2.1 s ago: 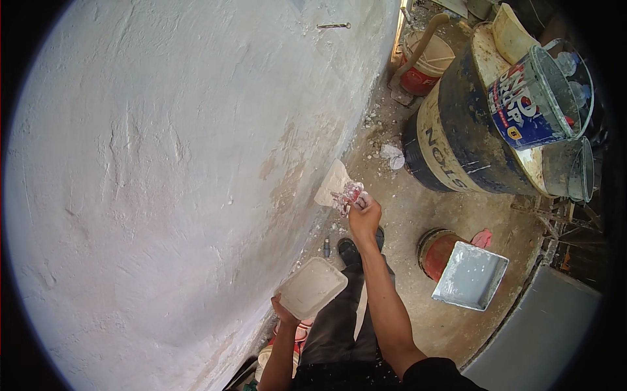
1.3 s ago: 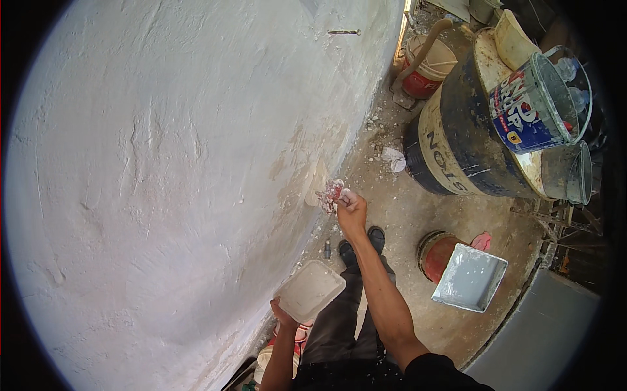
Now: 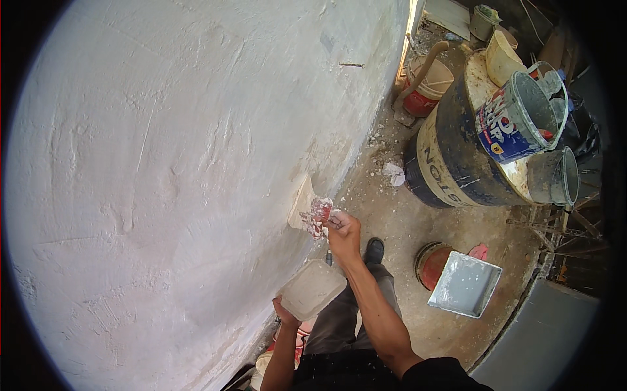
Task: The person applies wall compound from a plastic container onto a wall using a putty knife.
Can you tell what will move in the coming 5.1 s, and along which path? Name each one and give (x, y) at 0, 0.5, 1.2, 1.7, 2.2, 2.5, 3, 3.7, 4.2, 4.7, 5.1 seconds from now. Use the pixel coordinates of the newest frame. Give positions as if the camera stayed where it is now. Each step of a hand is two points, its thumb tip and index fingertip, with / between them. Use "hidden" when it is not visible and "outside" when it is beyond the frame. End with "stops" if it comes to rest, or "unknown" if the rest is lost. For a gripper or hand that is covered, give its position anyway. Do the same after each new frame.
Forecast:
putty knife with red handle: (312, 212) (302, 216) (363, 206) (339, 185) (360, 192) (350, 186) (344, 189) (355, 203) (336, 202) (326, 204) (319, 230)
rectangular plastic compound container: (312, 290) (311, 289) (313, 299) (316, 299) (318, 299) (316, 300) (315, 301) (313, 304) (309, 306) (305, 307) (300, 311)
left hand: (280, 297)/(295, 282) (279, 297)/(293, 282) (281, 301)/(295, 287) (284, 300)/(295, 288) (285, 299)/(297, 288) (283, 301)/(295, 290) (283, 301)/(295, 290) (280, 304)/(292, 292) (276, 306)/(289, 293) (271, 308)/(284, 294) (267, 312)/(281, 297)
right hand: (325, 222)/(319, 215) (313, 229)/(309, 222) (368, 218)/(367, 208) (337, 186)/(337, 185) (361, 200)/(360, 196) (354, 192)/(352, 187) (346, 196)/(344, 190) (356, 211)/(355, 207) (341, 210)/(338, 203) (330, 211)/(327, 206) (328, 238)/(327, 232)

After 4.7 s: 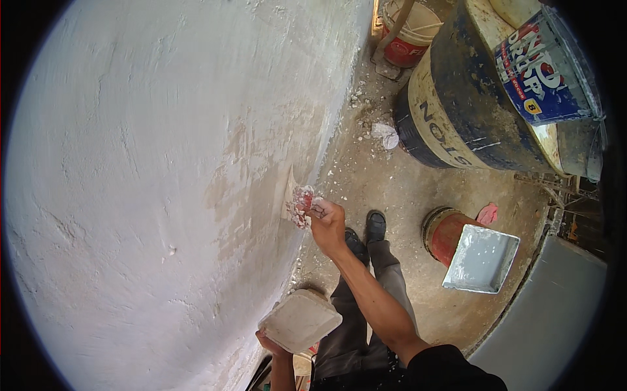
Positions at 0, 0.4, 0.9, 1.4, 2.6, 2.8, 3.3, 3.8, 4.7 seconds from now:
putty knife with red handle: (298, 201) (293, 242) (313, 198) (276, 230) (407, 316) (429, 320) (434, 319) (443, 318) (452, 296)
rectangular plastic compound container: (300, 322) (295, 328) (296, 329) (298, 330) (337, 287) (340, 286) (354, 296) (358, 301) (362, 277)
left hand: (261, 330)/(274, 309) (257, 336)/(271, 313) (258, 336)/(271, 317) (257, 336)/(272, 318) (296, 319)/(298, 280) (296, 318)/(296, 276) (290, 316)/(312, 273) (296, 315)/(318, 273) (307, 291)/(331, 264)
right hand: (306, 211)/(299, 204) (306, 251)/(304, 243) (322, 206)/(316, 198) (276, 243)/(275, 239) (417, 325)/(421, 330) (443, 328)/(448, 321) (470, 331)/(466, 316) (473, 312)/(466, 302) (476, 284)/(455, 278)

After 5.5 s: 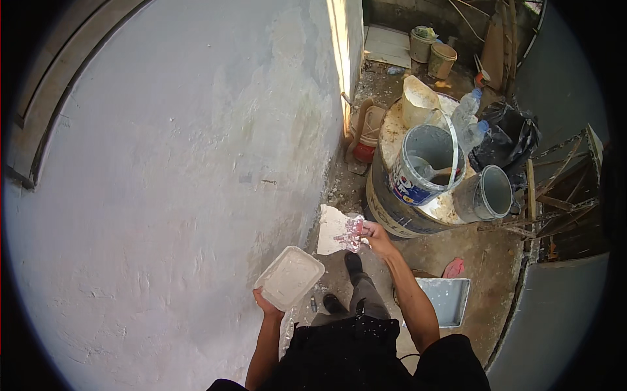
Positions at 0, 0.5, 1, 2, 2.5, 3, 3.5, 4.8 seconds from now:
putty knife with red handle: (344, 232) (324, 166) (310, 160) (307, 154) (323, 150) (307, 152) (353, 184) (347, 230)
rectangular plastic compound container: (289, 279) (286, 282) (283, 283) (278, 284) (280, 285) (284, 280) (304, 243) (322, 225)
left hand: (260, 286)/(276, 272) (256, 287)/(271, 274) (252, 288)/(266, 276) (246, 285)/(260, 274) (248, 288)/(261, 277) (252, 282)/(266, 271) (274, 257)/(287, 243) (296, 241)/(292, 227)
right hand: (356, 238)/(349, 228) (328, 170)/(330, 169) (312, 164)/(313, 164) (308, 159)/(309, 158) (325, 153)/(325, 153) (309, 158)/(310, 159) (365, 188)/(362, 183) (349, 219)/(351, 221)

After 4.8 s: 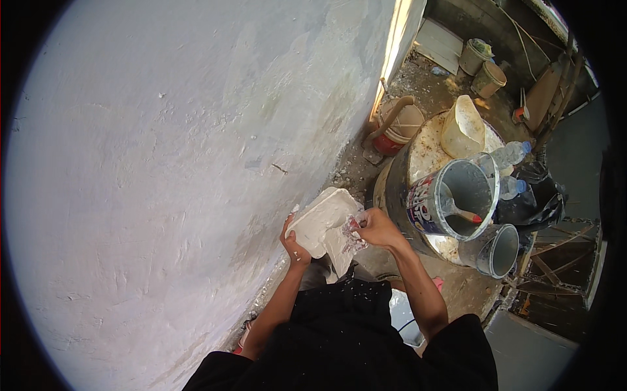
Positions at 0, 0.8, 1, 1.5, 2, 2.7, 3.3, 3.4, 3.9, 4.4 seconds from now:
putty knife with red handle: (348, 239) (345, 244) (342, 243) (343, 236) (348, 222) (351, 150) (352, 152) (357, 146) (339, 142) (356, 149)
rectangular plastic compound container: (323, 222) (329, 221) (332, 222) (330, 219) (308, 226) (300, 251) (299, 250) (300, 249) (295, 256) (295, 257)
left hand: (291, 232)/(291, 214) (297, 230)/(302, 211) (303, 229)/(310, 212) (296, 224)/(311, 209) (277, 228)/(294, 216) (270, 248)/(283, 241) (269, 245)/(282, 238) (269, 244)/(284, 237) (264, 250)/(278, 245) (264, 251)/(276, 245)
right hand: (354, 229)/(356, 231) (347, 231)/(344, 236) (350, 235)/(341, 236) (357, 233)/(345, 228) (360, 224)/(353, 214) (350, 155)/(349, 154) (353, 156)/(354, 155) (356, 150)/(357, 149) (339, 146)/(339, 146) (356, 152)/(356, 152)

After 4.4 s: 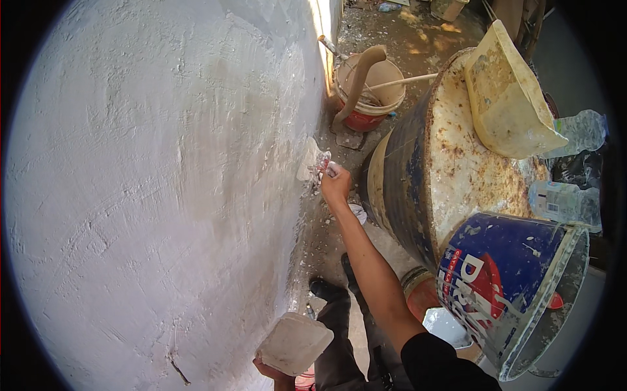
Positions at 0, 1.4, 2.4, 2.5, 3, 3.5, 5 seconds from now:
putty knife with red handle: (317, 164) (266, 250) (282, 237) (272, 242) (261, 259) (267, 251) (258, 263)
rectangular plastic compound container: (294, 344) (293, 366) (297, 369) (295, 370) (294, 367) (295, 371) (287, 375)
left hand: (254, 356)/(266, 338) (254, 377)/(266, 357) (260, 381)/(271, 362) (259, 380)/(271, 362) (257, 377)/(269, 360) (258, 379)/(271, 364) (255, 386)/(266, 368)
right hand: (319, 170)/(318, 168) (286, 251)/(276, 248) (280, 245)/(280, 240) (272, 248)/(273, 243) (261, 263)/(261, 255) (265, 255)/(265, 247) (257, 271)/(258, 263)

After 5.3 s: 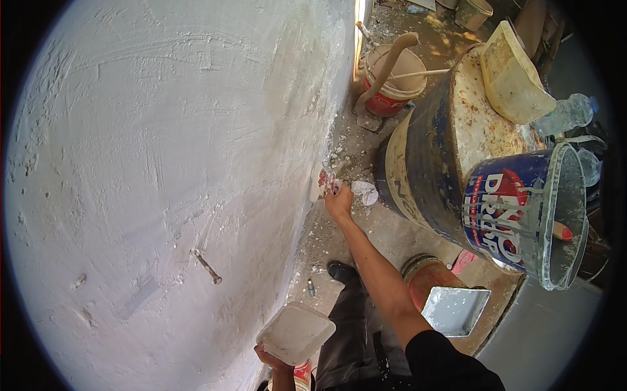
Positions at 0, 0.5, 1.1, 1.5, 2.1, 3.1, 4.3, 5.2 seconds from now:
putty knife with red handle: (325, 183) (303, 219) (296, 208) (333, 183) (338, 221) (376, 294) (374, 300) (356, 306)
rectangular plastic compound container: (295, 333) (293, 333) (296, 334) (296, 331) (306, 311) (337, 286) (336, 290) (342, 280)
left hand: (256, 344)/(272, 326) (255, 344)/(269, 325) (258, 345)/(273, 325) (258, 341)/(273, 323) (268, 323)/(281, 304) (306, 306)/(293, 290) (309, 313)/(294, 295) (310, 302)/(303, 275)
right hand: (331, 190)/(332, 190) (314, 229)/(309, 221) (297, 221)/(298, 213) (336, 190)/(335, 184) (353, 232)/(348, 217) (390, 298)/(393, 292) (385, 294)/(383, 291) (373, 299)/(364, 294)

